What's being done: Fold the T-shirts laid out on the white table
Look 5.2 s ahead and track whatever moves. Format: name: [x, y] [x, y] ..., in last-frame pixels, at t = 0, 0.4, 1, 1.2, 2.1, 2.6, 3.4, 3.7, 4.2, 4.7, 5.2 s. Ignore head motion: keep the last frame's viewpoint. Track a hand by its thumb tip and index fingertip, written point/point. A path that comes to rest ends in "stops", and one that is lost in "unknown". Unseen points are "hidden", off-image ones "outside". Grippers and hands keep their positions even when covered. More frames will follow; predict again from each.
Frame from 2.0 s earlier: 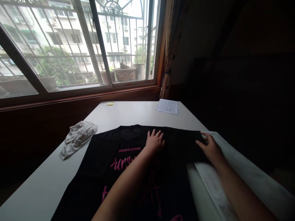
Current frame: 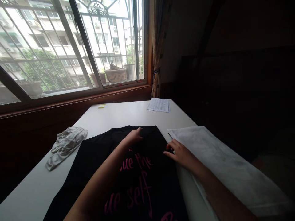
left hand: [143, 140]/[144, 131] [144, 134]/[142, 135] [143, 134]/[140, 131] [143, 134]/[140, 131] [144, 139]/[150, 134] [159, 138]/[160, 129] [159, 136]/[159, 128] [158, 136]/[159, 128] [165, 150]/[168, 142] [163, 147]/[166, 138] [160, 139]/[162, 131]
right hand: [166, 152]/[168, 151] [171, 163]/[168, 149] [173, 156]/[163, 149] [167, 157]/[158, 153] [160, 162]/[161, 165] [166, 161]/[168, 158] [174, 162]/[176, 161] [173, 159]/[175, 160] [177, 162]/[180, 164] [170, 160]/[172, 160] [171, 161]/[173, 161]

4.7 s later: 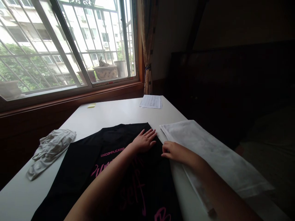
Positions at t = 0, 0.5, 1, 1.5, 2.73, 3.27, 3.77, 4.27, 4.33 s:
black T-shirt with pink lettering: [113, 180] [114, 183] [114, 187] [114, 188] [106, 189] [112, 188] [122, 184] [134, 189] [137, 189]
left hand: [156, 142]/[158, 134] [152, 135]/[154, 128] [84, 146]/[85, 138] [71, 154]/[67, 146] [56, 157]/[55, 151] [54, 160]/[52, 152] [54, 161]/[52, 152] [57, 175]/[62, 158] [55, 182]/[63, 162]
right hand: [162, 155]/[164, 155] [163, 157]/[165, 156] [161, 152]/[162, 150] [159, 146]/[157, 141] [157, 186]/[157, 162] [169, 160]/[171, 152] [173, 180]/[176, 158] [203, 158]/[201, 157] [205, 154]/[203, 155]

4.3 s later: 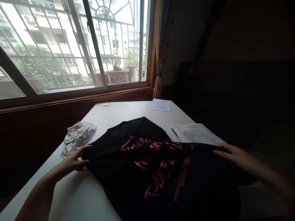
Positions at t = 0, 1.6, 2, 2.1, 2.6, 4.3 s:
black T-shirt with pink lettering: [158, 172] [167, 165] [159, 163] [158, 163] [163, 160] [155, 167]
left hand: [90, 160]/[92, 147] [127, 120]/[125, 118] [109, 121]/[107, 121] [109, 121]/[107, 122] [118, 118]/[117, 118] [73, 168]/[73, 159]
right hand: [215, 149]/[213, 151] [236, 160]/[237, 156] [204, 139]/[202, 136] [199, 135]/[196, 134] [212, 134]/[210, 129] [199, 134]/[198, 131]

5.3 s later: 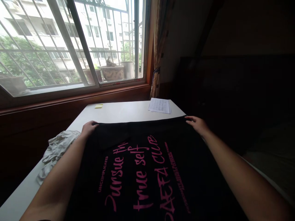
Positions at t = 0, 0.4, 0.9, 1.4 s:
left hand: [98, 125]/[98, 124] [95, 126]/[95, 123] [97, 164]/[101, 151] [89, 169]/[92, 156]
right hand: [186, 121]/[185, 118] [175, 121]/[175, 117] [193, 144]/[194, 133] [205, 156]/[209, 144]

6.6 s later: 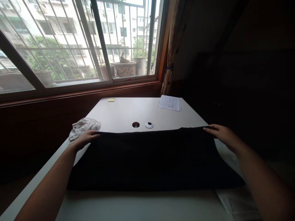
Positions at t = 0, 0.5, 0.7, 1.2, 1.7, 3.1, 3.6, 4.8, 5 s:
black T-shirt with pink lettering: [152, 160] [150, 162] [150, 161] [149, 161] [149, 161] [148, 160] [149, 161] [147, 171] [147, 171]
left hand: [102, 136]/[102, 135] [103, 136]/[101, 133] [100, 134]/[99, 132] [96, 133]/[98, 127] [101, 132]/[101, 132] [103, 135]/[100, 136] [98, 141]/[92, 134] unknown
right hand: [206, 126]/[206, 128] [163, 129]/[161, 128] [137, 136]/[134, 132] [118, 138]/[117, 137] [134, 137]/[135, 134] [192, 127]/[193, 128] [202, 136]/[203, 129] unknown

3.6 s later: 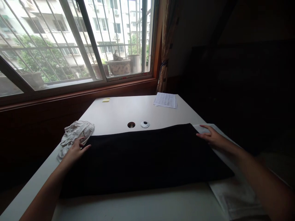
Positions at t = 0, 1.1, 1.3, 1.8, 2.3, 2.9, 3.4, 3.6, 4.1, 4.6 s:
black T-shirt with pink lettering: [145, 161] [143, 172] [143, 172] [143, 172] [143, 173] [141, 173] [142, 178] stops

